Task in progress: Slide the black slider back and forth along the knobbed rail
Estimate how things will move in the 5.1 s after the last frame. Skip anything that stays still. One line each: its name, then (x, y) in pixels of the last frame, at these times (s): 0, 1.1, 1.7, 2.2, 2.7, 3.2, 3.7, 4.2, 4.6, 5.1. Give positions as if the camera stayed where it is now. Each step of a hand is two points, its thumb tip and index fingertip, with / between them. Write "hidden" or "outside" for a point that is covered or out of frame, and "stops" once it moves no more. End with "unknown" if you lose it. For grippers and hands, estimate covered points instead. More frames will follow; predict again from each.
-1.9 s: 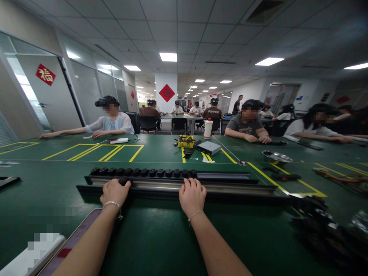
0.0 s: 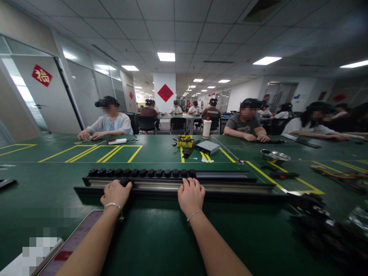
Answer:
small black slider: (125, 182) (129, 183) (131, 184) (132, 183) (134, 184) (136, 184) (136, 184) (140, 184) stops
left hand: (130, 181)/(122, 183) (134, 181)/(126, 183) (136, 182)/(129, 183) (137, 183)/(129, 184) (139, 183)/(131, 184) (142, 183)/(133, 185) (142, 183)/(134, 186) (145, 183)/(137, 187) stops

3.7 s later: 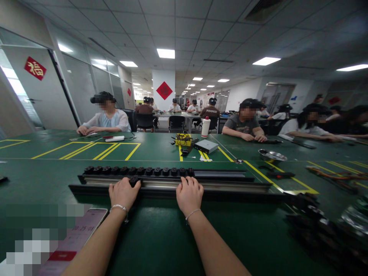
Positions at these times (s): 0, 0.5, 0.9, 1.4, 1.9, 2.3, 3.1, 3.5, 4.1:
small black slider: (133, 182) (137, 182) (137, 182) (138, 181) (138, 182) (142, 182) (143, 182) stops
left hand: (139, 181)/(131, 184) (143, 182)/(135, 185) (143, 182)/(134, 185) (143, 182)/(135, 185) (144, 182)/(137, 185) (147, 182)/(139, 185) (148, 182)/(141, 186) (149, 182)/(141, 186) (148, 183)/(144, 175)

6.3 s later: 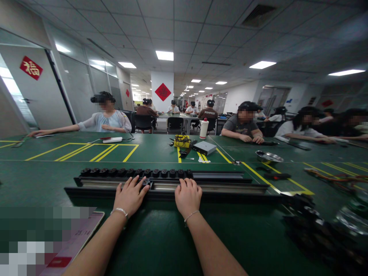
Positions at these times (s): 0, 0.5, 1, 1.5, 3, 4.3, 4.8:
small black slider: (147, 184) (149, 184) (149, 185) (151, 184) (153, 184) stops
left hand: (147, 187)/(146, 178) (150, 188)/(147, 178) (151, 188)/(146, 180) (151, 188)/(147, 182) (151, 188)/(149, 183) (151, 189)/(151, 184) (151, 189)/(152, 184)

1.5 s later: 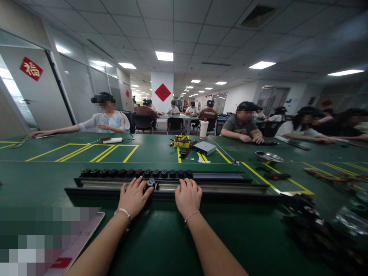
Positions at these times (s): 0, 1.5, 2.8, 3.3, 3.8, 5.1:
left hand: (151, 189)/(148, 183) (152, 188)/(149, 184) (151, 189)/(151, 184) (152, 189)/(153, 184) stops

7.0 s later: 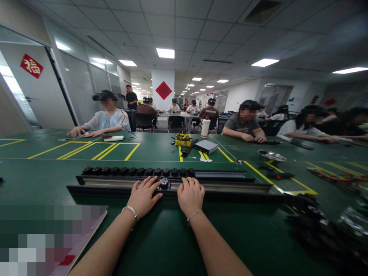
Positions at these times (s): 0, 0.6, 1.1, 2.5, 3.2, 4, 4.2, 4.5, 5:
right hand: (183, 185)/(182, 178) (183, 184)/(182, 179) (182, 185)/(182, 179) (183, 185)/(182, 179) (183, 185)/(182, 179) (170, 191)/(167, 180) (170, 193)/(167, 180) (168, 196)/(164, 185) (171, 195)/(165, 185)

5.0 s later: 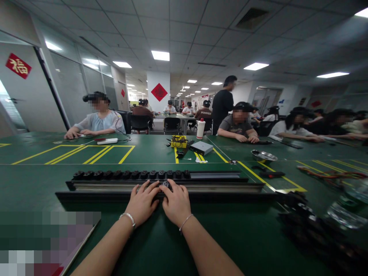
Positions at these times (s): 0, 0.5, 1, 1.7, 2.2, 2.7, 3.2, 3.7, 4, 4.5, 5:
right hand: (166, 197)/(160, 188) (167, 194)/(163, 183) (167, 190)/(168, 181) (168, 189)/(167, 182) (169, 188)/(170, 180) stops

